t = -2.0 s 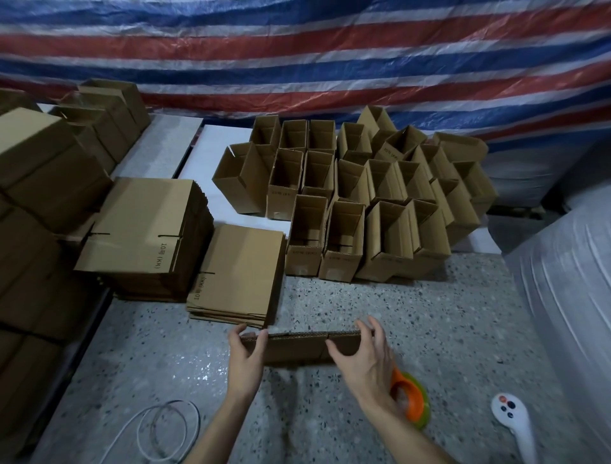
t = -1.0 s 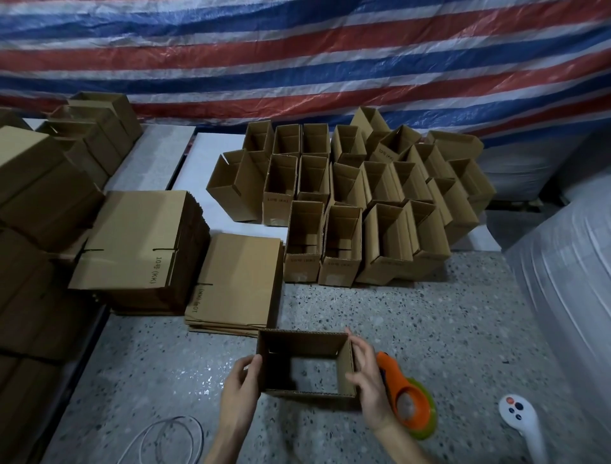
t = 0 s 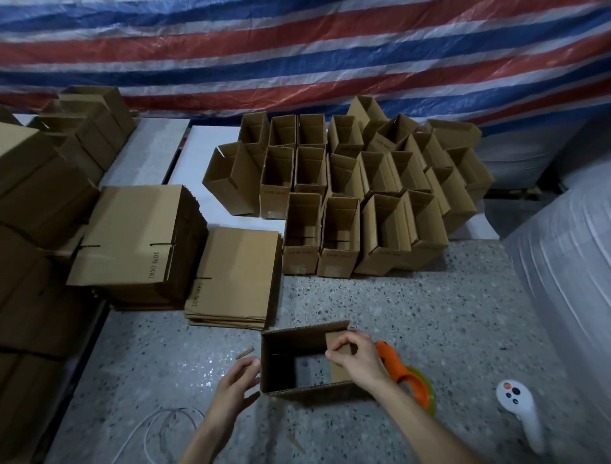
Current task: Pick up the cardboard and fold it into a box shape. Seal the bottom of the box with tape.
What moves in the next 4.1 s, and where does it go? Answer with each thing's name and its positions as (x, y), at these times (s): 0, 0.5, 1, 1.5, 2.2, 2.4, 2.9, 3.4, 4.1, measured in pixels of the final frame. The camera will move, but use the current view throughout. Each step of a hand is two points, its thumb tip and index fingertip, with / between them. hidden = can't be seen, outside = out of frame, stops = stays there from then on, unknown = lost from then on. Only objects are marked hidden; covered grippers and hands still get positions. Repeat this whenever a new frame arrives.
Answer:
orange and blue tape dispenser: (406, 379) (406, 379) (406, 379) (406, 379) (406, 379) (406, 379) (406, 379) (392, 374) (338, 324)
left hand: (259, 361)/(264, 361) (270, 356)/(267, 368) (283, 364)/(268, 363) (275, 404)/(275, 360) (282, 365)/(267, 323) (282, 366)/(268, 331) (283, 382)/(271, 358) (289, 391)/(270, 350) (289, 390)/(272, 350)
right hand: (326, 353)/(332, 351) (339, 362)/(333, 350) (327, 361)/(325, 346) (324, 394)/(323, 349) (317, 367)/(329, 317) (318, 369)/(325, 324) (325, 370)/(327, 351) (374, 392)/(399, 377) (354, 321)/(358, 333)

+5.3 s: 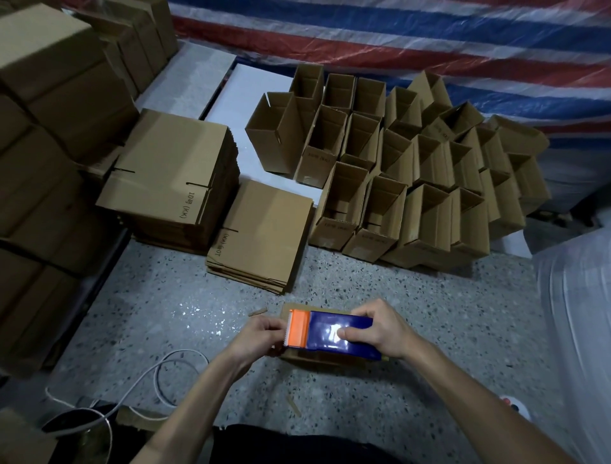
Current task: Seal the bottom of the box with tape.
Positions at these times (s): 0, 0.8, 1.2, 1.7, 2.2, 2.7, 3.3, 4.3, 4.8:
small brown cardboard box: (320, 351) (320, 351) (320, 351) (320, 351) (320, 351) (320, 351) (324, 348) (328, 332) (342, 335)
orange and blue tape dispenser: (332, 334) (332, 336) (331, 331) (341, 329) (341, 329) (331, 331) (333, 331) (389, 336) (406, 339)
left hand: (292, 335)/(298, 339) (300, 337)/(306, 340) (285, 324)/(296, 337) (273, 319)/(279, 331) (259, 318)/(266, 325) (270, 321)/(274, 333) (279, 322)/(287, 310) (296, 364)/(304, 303) (313, 360)/(321, 299)
right hand: (336, 328)/(351, 338) (336, 330)/(352, 339) (332, 326)/(345, 335) (340, 323)/(355, 334) (332, 323)/(351, 334) (317, 323)/(343, 332) (317, 321)/(342, 328) (373, 325)/(396, 337) (391, 334)/(416, 345)

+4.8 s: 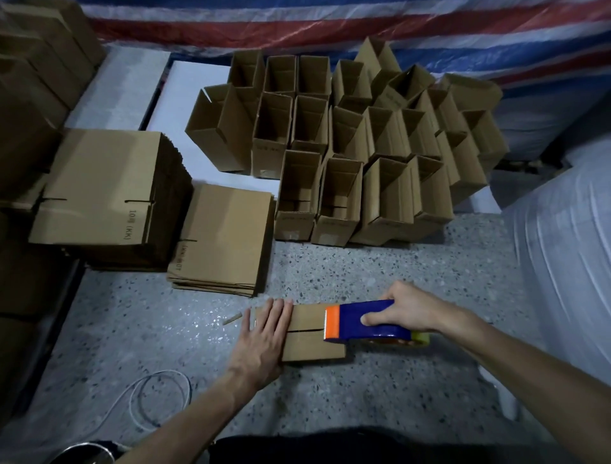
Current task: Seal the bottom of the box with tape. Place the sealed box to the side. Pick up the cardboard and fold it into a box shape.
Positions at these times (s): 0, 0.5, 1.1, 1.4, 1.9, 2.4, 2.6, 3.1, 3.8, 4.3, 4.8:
small brown cardboard box: (305, 333) (311, 332) (312, 330) (311, 331) (304, 331) (310, 317) (322, 281) (488, 209) (498, 246) (473, 223) (473, 218)
orange and blue tape dispenser: (372, 323) (409, 328) (360, 307) (383, 346) (389, 355) stops
left hand: (290, 359)/(286, 297) (291, 356)/(289, 297) (292, 354)/(287, 297) (291, 354)/(286, 298) (304, 347)/(277, 288) (281, 286)/(282, 321) (303, 273)/(272, 280) (467, 268)/(440, 203) (476, 200)/(485, 189) (432, 176)/(445, 162) (386, 203)/(393, 188)
right hand: (358, 321)/(385, 327) (395, 326)/(425, 333) (354, 305)/(363, 318) (354, 350)/(368, 356) (328, 297)/(336, 305) (352, 300)/(344, 294) (364, 295)/(358, 277) (433, 230)/(498, 231) (482, 252)/(539, 255) (453, 252)/(498, 244) (457, 246)/(492, 247)

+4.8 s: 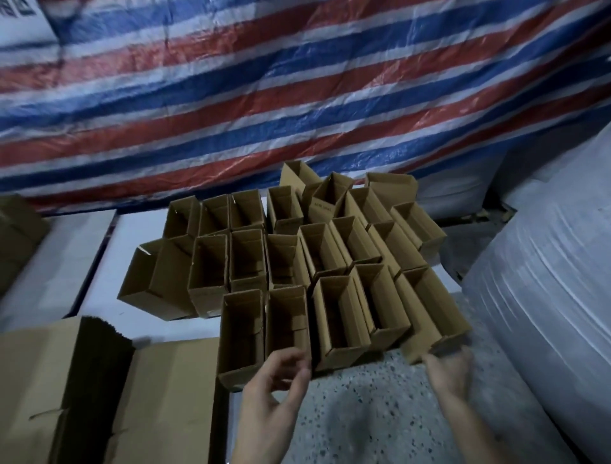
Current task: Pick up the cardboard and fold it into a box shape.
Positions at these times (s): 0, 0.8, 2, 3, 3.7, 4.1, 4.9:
small brown cardboard box: (167, 407) (168, 409) outside outside outside outside outside
left hand: (309, 372)/(311, 356) outside/(168, 426) outside outside outside outside outside
right hand: (422, 359)/(458, 349) outside/(266, 458) outside outside outside outside outside

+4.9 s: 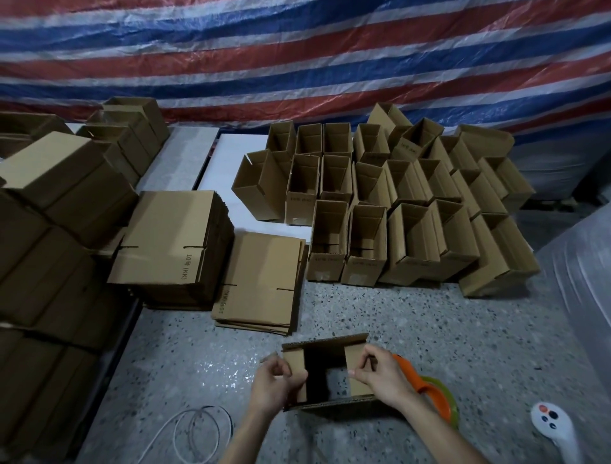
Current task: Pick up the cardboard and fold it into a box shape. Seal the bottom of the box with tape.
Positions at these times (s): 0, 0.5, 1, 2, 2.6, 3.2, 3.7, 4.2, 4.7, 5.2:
small brown cardboard box: (327, 373) (333, 373) (332, 364) (334, 377) (335, 356) (342, 353) (341, 354) (340, 367) stops
orange and blue tape dispenser: (428, 393) (428, 393) (428, 393) (428, 393) (428, 393) (417, 386) (415, 337) (347, 338) (341, 339) (330, 338)
left hand: (305, 376)/(287, 378) (301, 363)/(303, 378) (302, 386)/(299, 372) (308, 376)/(292, 352) (312, 372)/(302, 339) (327, 376)/(312, 336) (327, 377)/(312, 337) (325, 382)/(317, 349) (310, 345)/(320, 348) (300, 356)/(310, 351)
right hand: (348, 372)/(362, 369) (360, 364)/(353, 351) (355, 386)/(356, 349) (351, 374)/(359, 337) (357, 365)/(360, 351) (398, 394)/(423, 386) (412, 341)/(417, 352) (346, 328)/(364, 341) (344, 328)/(364, 342) (336, 331)/(356, 343)

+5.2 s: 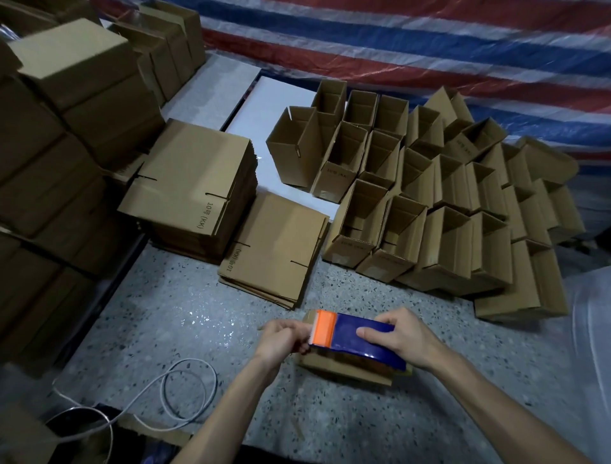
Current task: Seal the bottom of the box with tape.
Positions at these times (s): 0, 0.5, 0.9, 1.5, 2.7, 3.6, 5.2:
small brown cardboard box: (346, 362) (346, 362) (346, 362) (343, 369) (346, 361) (366, 358) (372, 359)
orange and blue tape dispenser: (358, 340) (353, 335) (349, 346) (350, 346) (398, 352) (457, 380) (450, 401)
left hand: (307, 339)/(319, 337) (280, 341)/(285, 343) (288, 345)/(292, 347) (311, 348)/(303, 334) (332, 373)/(321, 345) (349, 383)/(352, 319) (362, 374)/(355, 318)
right hand: (356, 328)/(373, 346) (343, 321)/(365, 337) (344, 335)/(372, 351) (340, 332)/(364, 341) (381, 336)/(410, 354) (447, 371)/(464, 386) unknown

